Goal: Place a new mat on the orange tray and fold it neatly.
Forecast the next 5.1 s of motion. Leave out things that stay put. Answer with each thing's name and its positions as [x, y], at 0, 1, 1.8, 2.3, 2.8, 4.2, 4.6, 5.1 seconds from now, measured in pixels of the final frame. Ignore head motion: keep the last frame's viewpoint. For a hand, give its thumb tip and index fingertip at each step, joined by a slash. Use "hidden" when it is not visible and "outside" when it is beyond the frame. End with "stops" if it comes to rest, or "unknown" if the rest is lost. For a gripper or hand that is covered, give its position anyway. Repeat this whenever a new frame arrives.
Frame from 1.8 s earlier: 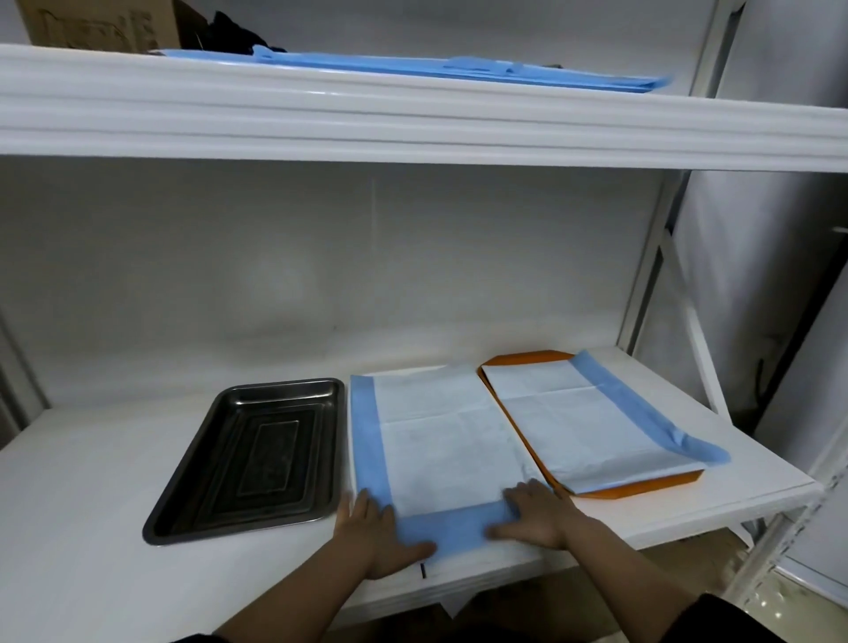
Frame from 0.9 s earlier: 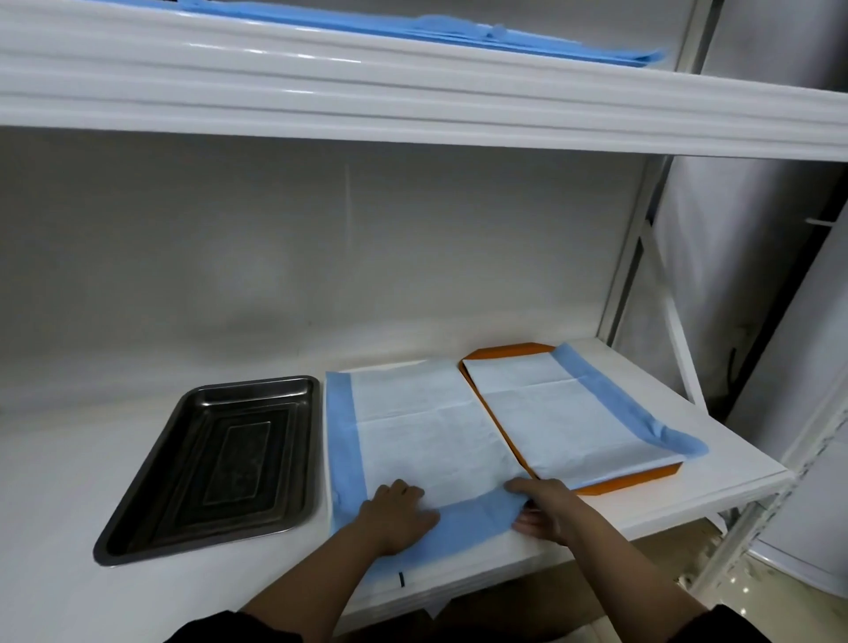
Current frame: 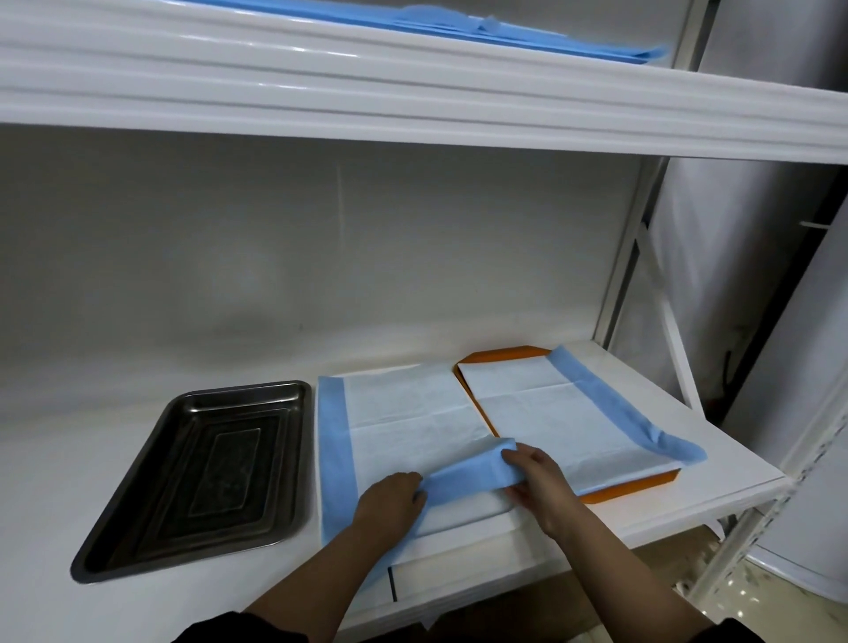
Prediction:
left hand: [422, 482]/[417, 482] [392, 524]/[405, 502] [330, 574]/[361, 498] [310, 512]/[324, 508] [421, 503]/[403, 463] [328, 596]/[372, 516] [387, 538]/[385, 504] [409, 568]/[411, 523]
right hand: [502, 454]/[505, 449] [508, 493]/[500, 483] [489, 443]/[485, 442] [486, 449]/[485, 437] [483, 450]/[482, 445] [500, 486]/[493, 462] [493, 502]/[494, 493] [462, 549]/[455, 501]

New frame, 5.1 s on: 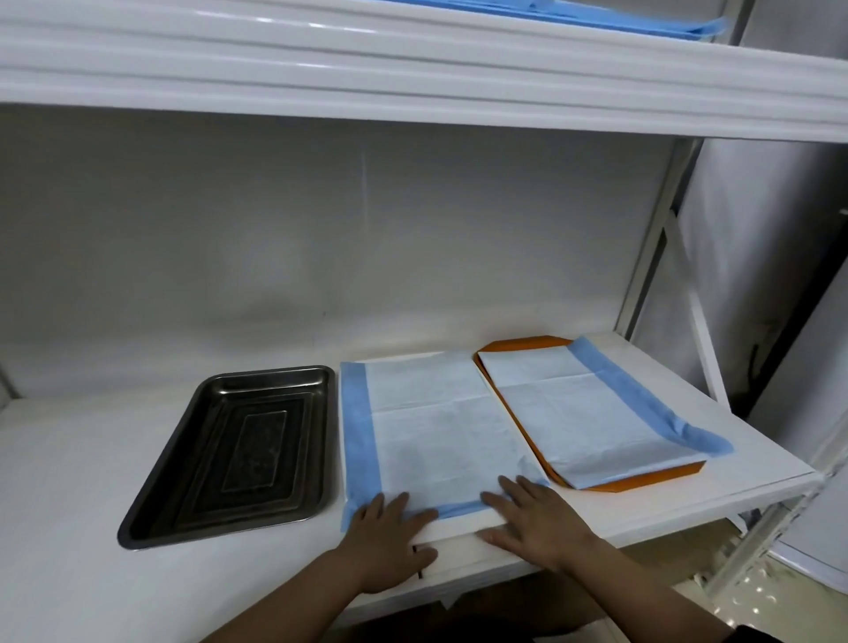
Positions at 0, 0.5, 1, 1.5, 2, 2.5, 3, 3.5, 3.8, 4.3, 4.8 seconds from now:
left hand: [434, 547]/[434, 504] [397, 448]/[396, 445] [433, 433]/[412, 408] [413, 403]/[401, 379] [403, 401]/[374, 376] [422, 407]/[415, 387] [420, 457]/[404, 442] [411, 498]/[399, 464] [411, 504]/[397, 464] [398, 402]/[390, 401] [429, 276]/[433, 274]
right hand: [488, 530]/[478, 485] [470, 441]/[473, 437] [444, 416]/[445, 395] [428, 389]/[434, 376] [439, 383]/[451, 371] [422, 397]/[422, 400] [440, 448]/[443, 429] [456, 489]/[464, 456] [457, 494]/[465, 460] [466, 411]/[472, 411] [483, 259]/[498, 270]

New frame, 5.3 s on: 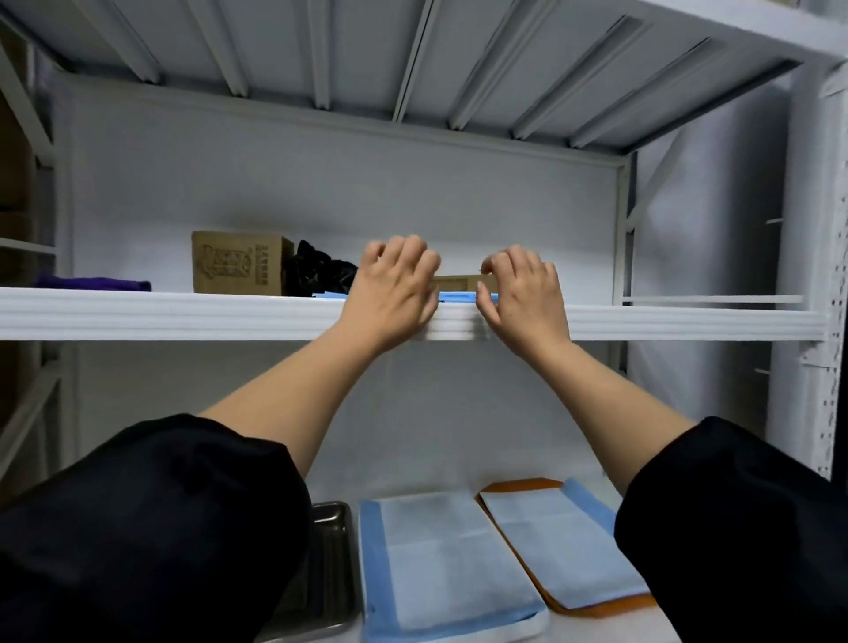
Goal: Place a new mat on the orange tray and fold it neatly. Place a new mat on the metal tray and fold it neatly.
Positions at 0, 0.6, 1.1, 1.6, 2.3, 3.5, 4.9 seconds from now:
large blue-backed absorbent pad: [448, 296] [447, 296] [445, 298] [440, 319] [422, 417] [393, 554] [383, 576]
left hand: [428, 283]/[419, 268] [415, 287]/[381, 294] [430, 290]/[380, 302] [361, 333]/[396, 308] [320, 471]/[366, 420] [318, 546]/[318, 543] [325, 566]/[315, 567]
right hand: [482, 281]/[491, 273] [499, 285]/[517, 287] [562, 297]/[546, 269] [561, 333]/[582, 324] [506, 412]/[511, 404] [460, 520]/[457, 515] [306, 622]/[335, 553]

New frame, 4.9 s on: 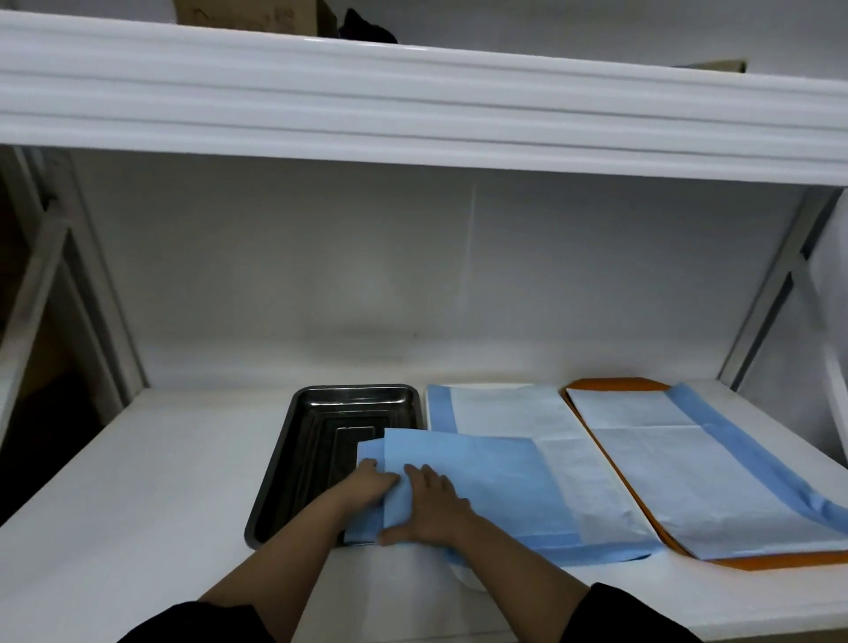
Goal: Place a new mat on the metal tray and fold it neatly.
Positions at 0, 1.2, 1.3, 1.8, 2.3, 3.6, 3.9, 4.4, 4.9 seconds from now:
large blue-backed absorbent pad: [461, 488] [535, 481] [535, 484] [531, 484] [531, 486] [576, 484] [578, 489] [571, 488] [565, 485]
left hand: [396, 475]/[384, 469] [582, 484]/[562, 455] [582, 495]/[559, 464] [577, 475]/[581, 472] [572, 472]/[557, 449] [636, 532]/[618, 477] [606, 547]/[586, 485] [553, 551]/[562, 498] [540, 531]/[550, 496]
right hand: [376, 537]/[406, 458] [697, 438]/[712, 432] [709, 458]/[740, 460] [565, 511]/[584, 467] [615, 476]/[603, 469] [775, 465]/[805, 443] [660, 486]/[653, 456] [602, 546]/[590, 496] [603, 519]/[588, 504]

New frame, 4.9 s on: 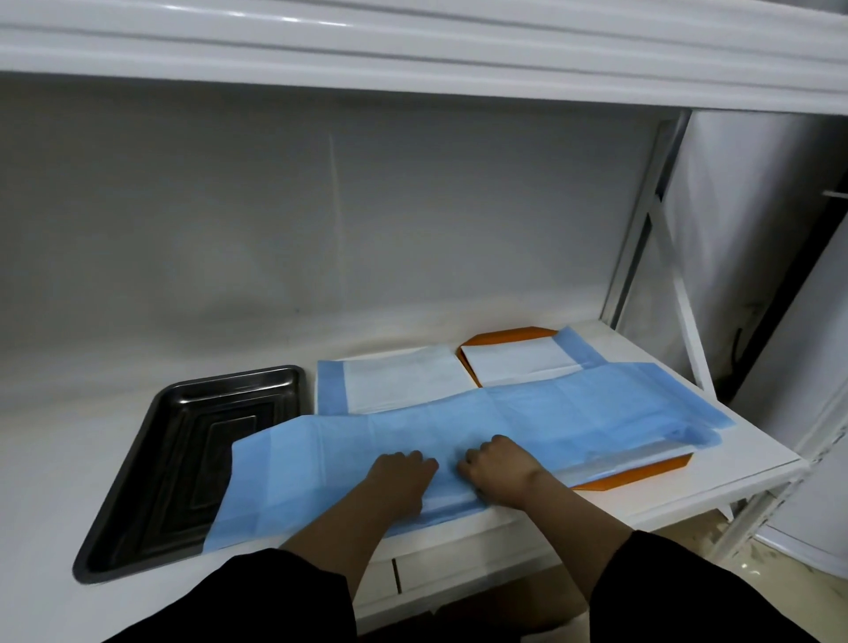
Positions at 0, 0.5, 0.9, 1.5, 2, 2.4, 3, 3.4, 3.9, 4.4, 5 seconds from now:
large blue-backed absorbent pad: [444, 444] [442, 445] [443, 443] [441, 439] [439, 421] [418, 448] [414, 459] [413, 440] [393, 421] [396, 420] [400, 424]
left hand: [419, 494]/[431, 457] [393, 507]/[408, 451] [385, 487]/[403, 447] [407, 486]/[400, 449] [345, 496]/[358, 462] [326, 481]/[333, 438] [354, 462]/[352, 459] [319, 397]/[323, 374] [311, 346]/[321, 328] [329, 377]/[321, 327] [349, 434]/[342, 399]
right hand: [479, 471]/[467, 458] [503, 502]/[487, 471] [503, 505]/[488, 473] [496, 511]/[484, 484] [504, 491]/[487, 462] [490, 531]/[471, 501] [490, 480]/[483, 462] [467, 353]/[466, 357] [444, 325]/[442, 324] [433, 381]/[430, 337] [433, 415]/[437, 393]

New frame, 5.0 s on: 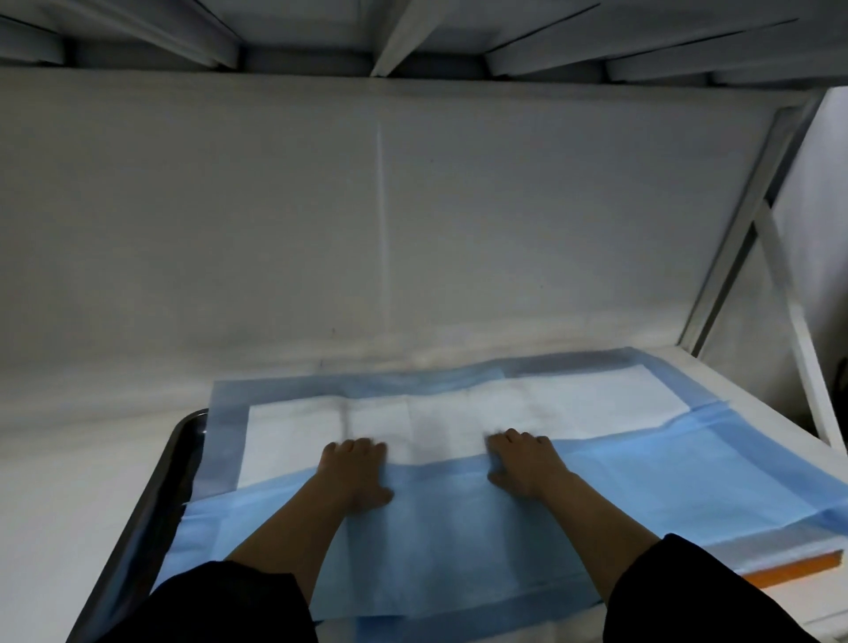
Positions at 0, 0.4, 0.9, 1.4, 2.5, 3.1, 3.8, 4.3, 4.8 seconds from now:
large blue-backed absorbent pad: [450, 475] [450, 465] [469, 466] [502, 537] [487, 621] outside [489, 635] [490, 624] outside
left hand: [390, 486]/[382, 439] [369, 459]/[376, 433] [364, 436]/[376, 419] [401, 531]/[395, 520] outside outside outside outside outside
right hand: [491, 466]/[493, 436] [511, 448]/[505, 430] [576, 493]/[558, 467] [639, 585]/[619, 561] outside outside outside outside outside

